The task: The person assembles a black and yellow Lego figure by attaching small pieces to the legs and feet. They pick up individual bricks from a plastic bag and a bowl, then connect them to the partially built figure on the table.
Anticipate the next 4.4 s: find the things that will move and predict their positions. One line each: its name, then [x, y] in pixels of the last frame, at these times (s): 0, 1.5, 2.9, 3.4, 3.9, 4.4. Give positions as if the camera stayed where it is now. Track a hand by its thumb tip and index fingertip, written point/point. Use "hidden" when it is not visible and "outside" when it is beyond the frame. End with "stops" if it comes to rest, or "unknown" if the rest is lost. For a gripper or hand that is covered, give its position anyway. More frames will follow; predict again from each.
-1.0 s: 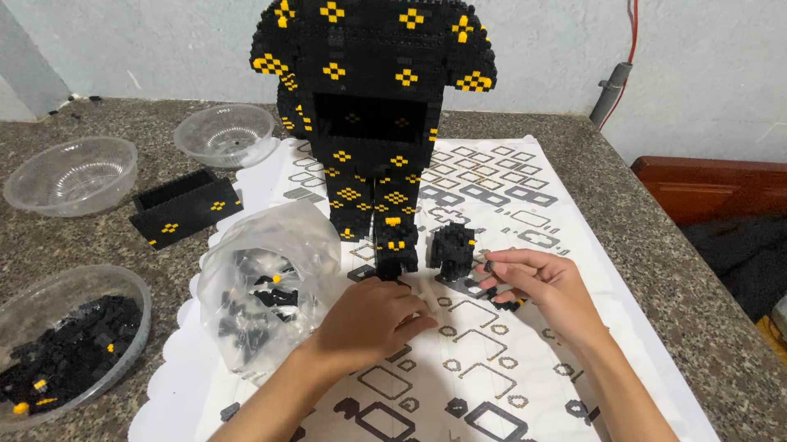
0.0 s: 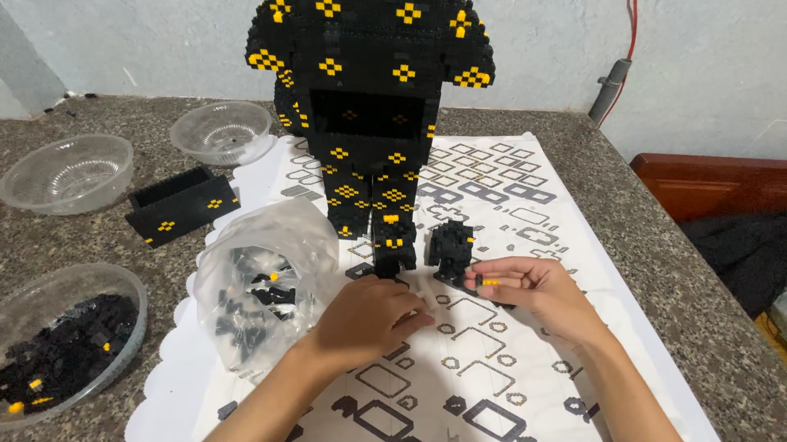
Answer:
small yellow Lego brick: [489, 282] [264, 294] hidden hidden hidden hidden
left hand: [433, 319]/[418, 322] [246, 306]/[264, 298] [237, 290]/[251, 286] [241, 286]/[265, 284] [250, 280]/[281, 263] [266, 273]/[272, 270]
right hand: [483, 293]/[469, 271] [485, 275]/[471, 271] stops

